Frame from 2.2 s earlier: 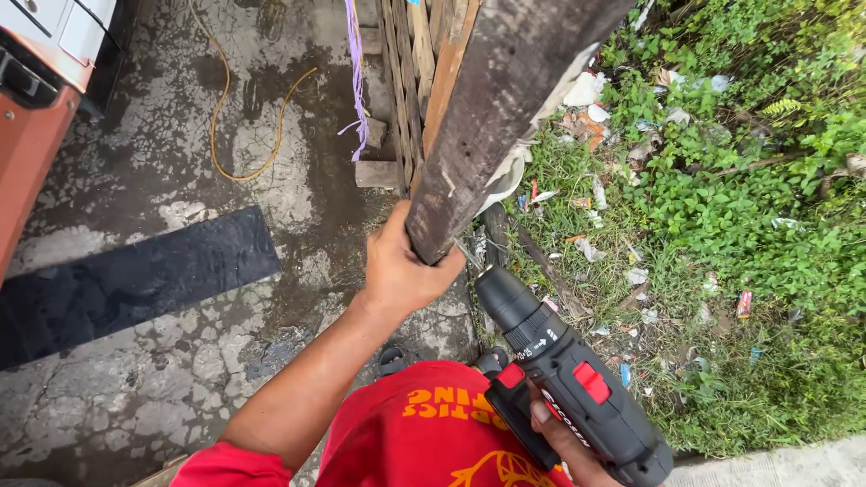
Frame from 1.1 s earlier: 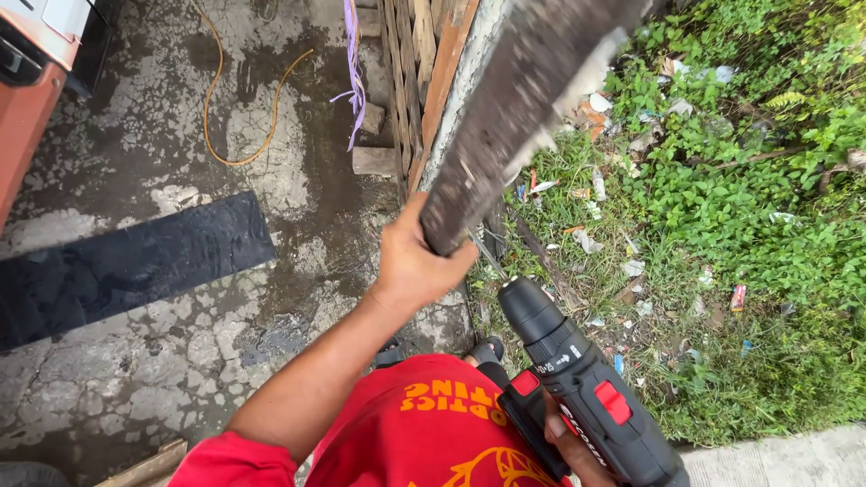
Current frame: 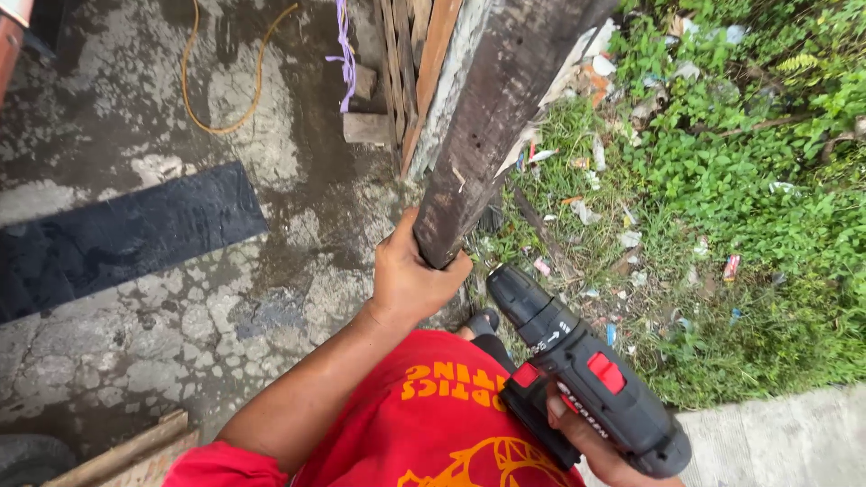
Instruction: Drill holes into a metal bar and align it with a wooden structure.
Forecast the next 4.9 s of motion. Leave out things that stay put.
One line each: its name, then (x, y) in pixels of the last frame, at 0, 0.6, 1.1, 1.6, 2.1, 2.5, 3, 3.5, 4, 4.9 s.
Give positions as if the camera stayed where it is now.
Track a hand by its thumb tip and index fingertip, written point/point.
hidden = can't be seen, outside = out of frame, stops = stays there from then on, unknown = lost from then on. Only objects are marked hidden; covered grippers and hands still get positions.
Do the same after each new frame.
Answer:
long dark weathered bar: (494, 115) (469, 151) (498, 147) (487, 146) (506, 142) (497, 150) (479, 145) (481, 153) (504, 146) (473, 155)
black and red cordless drill: (585, 372) (572, 360) (592, 384) (581, 360) (585, 369) (573, 368) (555, 343) (560, 354) (571, 359) (586, 391)
left hand: (462, 248)/(440, 214) (451, 279)/(428, 260) (455, 283)/(434, 266) (454, 277)/(434, 253) (459, 277)/(439, 255) (462, 277)/(447, 255) (465, 273)/(447, 254) (459, 285)/(439, 261) (465, 288)/(444, 266) (451, 285)/(433, 262)
right hand: (553, 407)/(553, 384) (559, 403)/(553, 370) (572, 421)/(587, 377) (558, 393)/(558, 373) (562, 403)/(558, 369) (549, 398)/(551, 353) (533, 383)/(578, 346) (537, 388)/(543, 359) (544, 392)/(551, 367) (561, 421)/(564, 398)

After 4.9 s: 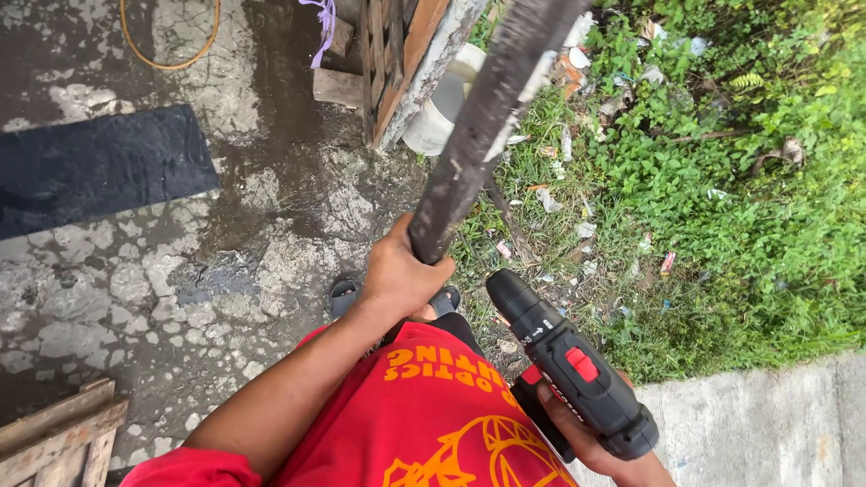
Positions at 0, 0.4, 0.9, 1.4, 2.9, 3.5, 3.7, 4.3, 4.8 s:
long dark weathered bar: (483, 119) (467, 119) (484, 120) (503, 126) (506, 236) (440, 268) (430, 265) (437, 264) (438, 259)
black and red cordless drill: (570, 365) (574, 363) (569, 362) (569, 355) (550, 330) (489, 312) (480, 320) (481, 311) (481, 295)
left hand: (446, 254)/(428, 229) (441, 249)/(424, 225) (444, 247)/(425, 222) (450, 247)/(433, 224) (451, 257)/(457, 242) (431, 265)/(439, 252) (427, 260)/(435, 252) (417, 265)/(415, 242) (452, 309)/(438, 287)
right hand: (544, 394)/(548, 372) (548, 393)/(555, 373) (538, 390)/(543, 369) (542, 380)/(544, 357) (528, 346)/(530, 342) (477, 316)/(477, 317) (470, 323)/(470, 325) (474, 316)/(474, 315) (474, 300)/(475, 303)

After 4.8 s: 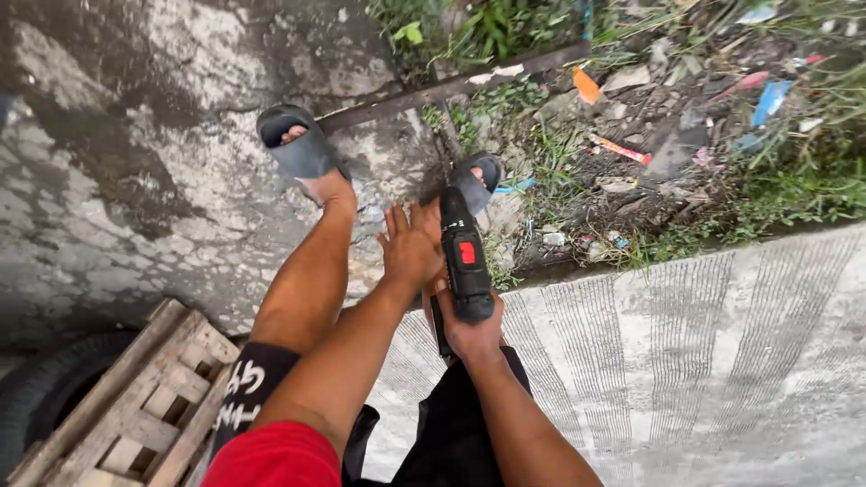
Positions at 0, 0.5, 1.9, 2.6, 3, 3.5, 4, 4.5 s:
black and red cordless drill: (464, 256) (441, 211) (412, 127) (417, 133) (425, 131) (428, 132) (428, 133) (424, 124)
left hand: (437, 246)/(408, 201) (405, 225)/(399, 209) (388, 148)/(407, 146) (413, 157)/(389, 140) (431, 163)/(396, 126) (427, 156)/(394, 124) (429, 159)/(393, 126) (422, 158)/(392, 130)
right hand: (439, 284)/(448, 283) (417, 242)/(423, 245) (403, 162)/(414, 163) (410, 171)/(431, 174) (421, 168)/(430, 165) (440, 166)/(441, 166) (428, 179)/(439, 177) (421, 170)/(433, 169)

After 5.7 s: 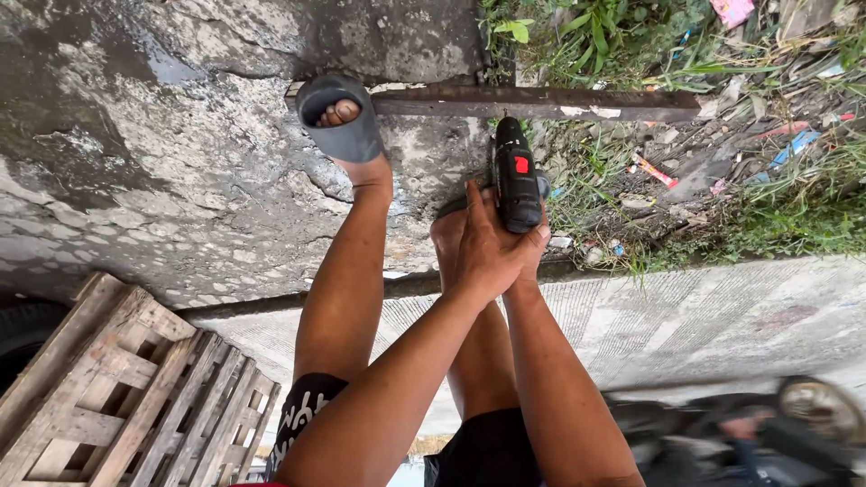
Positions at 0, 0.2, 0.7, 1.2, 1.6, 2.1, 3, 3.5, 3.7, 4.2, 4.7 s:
left hand: (545, 230)/(460, 184) (543, 231)/(457, 185) (549, 228)/(481, 171) (549, 226)/(485, 174) (552, 226)/(490, 187) (551, 226)/(483, 172) (551, 234)/(490, 174) (549, 223)/(490, 166) (550, 228)/(490, 169) (555, 237)/(488, 181) (556, 241)/(490, 186)
right hand: (539, 203)/(512, 186) (538, 203)/(511, 188) (525, 205)/(511, 195) (531, 205)/(511, 191) (488, 213)/(502, 201) (508, 203)/(504, 199) (492, 219)/(500, 208) (501, 207)/(505, 198) (494, 214)/(498, 208) (539, 220)/(510, 202) (537, 218)/(512, 199)

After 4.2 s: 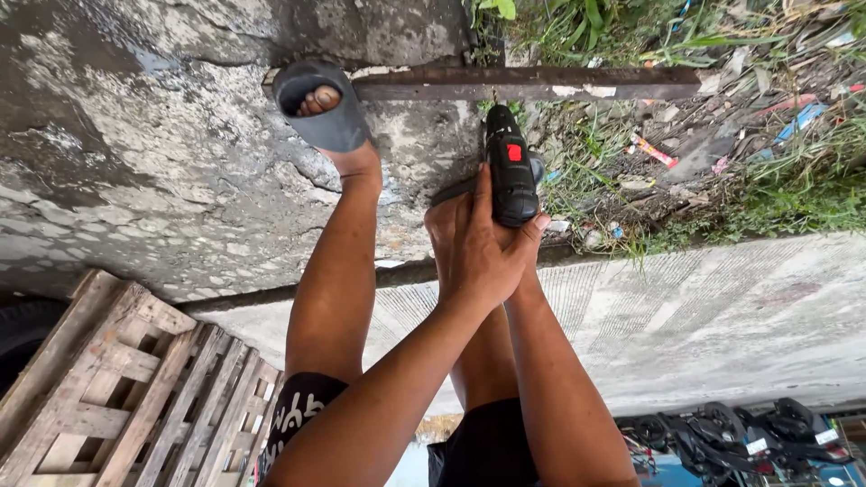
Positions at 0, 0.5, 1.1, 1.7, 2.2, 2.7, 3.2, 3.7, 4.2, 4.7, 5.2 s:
black and red cordless drill: (511, 165) (513, 166) (511, 163) (505, 172) (506, 168) (507, 167) (509, 168) (513, 192) (542, 245) (509, 262) (509, 259)
left hand: (545, 225)/(476, 167) (547, 229)/(478, 173) (545, 225)/(476, 172) (536, 231)/(457, 177) (539, 234)/(471, 169) (546, 228)/(479, 163) (553, 222)/(480, 159) (556, 237)/(485, 180) (495, 180)/(511, 156) (485, 194)/(496, 190) (492, 184)/(510, 188)
right hand: (533, 205)/(503, 187) (531, 203)/(505, 184) (522, 203)/(499, 181) (547, 215)/(462, 182) (517, 210)/(497, 188) (498, 202)/(496, 195) (524, 204)/(497, 189) (541, 226)/(489, 204) (547, 282)/(511, 249) (492, 299)/(472, 268) (484, 296)/(470, 266)

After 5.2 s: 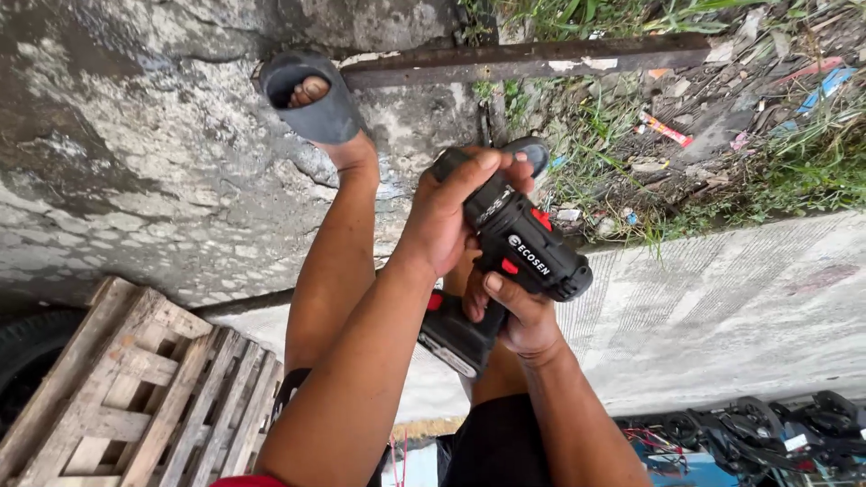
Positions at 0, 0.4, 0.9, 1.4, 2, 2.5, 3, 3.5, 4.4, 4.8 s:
black and red cordless drill: (513, 243) (521, 164) (515, 161) (512, 160) (510, 158) (512, 158) (512, 156) (512, 155) (506, 144) (511, 150)
left hand: (490, 162)/(511, 167) (540, 190)/(484, 139) (551, 207)/(486, 129) (545, 205)/(482, 130) (543, 203)/(480, 126) (545, 201)/(482, 127) (543, 201)/(481, 129) (543, 200)/(481, 129) (537, 183)/(478, 126) (541, 190)/(483, 134)
right hand: (487, 284)/(472, 253) (489, 207)/(505, 182) (476, 206)/(495, 181) (479, 207)/(492, 191) (480, 212)/(499, 202) (481, 207)/(501, 196) (482, 208)/(501, 200) (486, 208)/(503, 198) (496, 184)/(501, 183) (513, 190)/(502, 187)

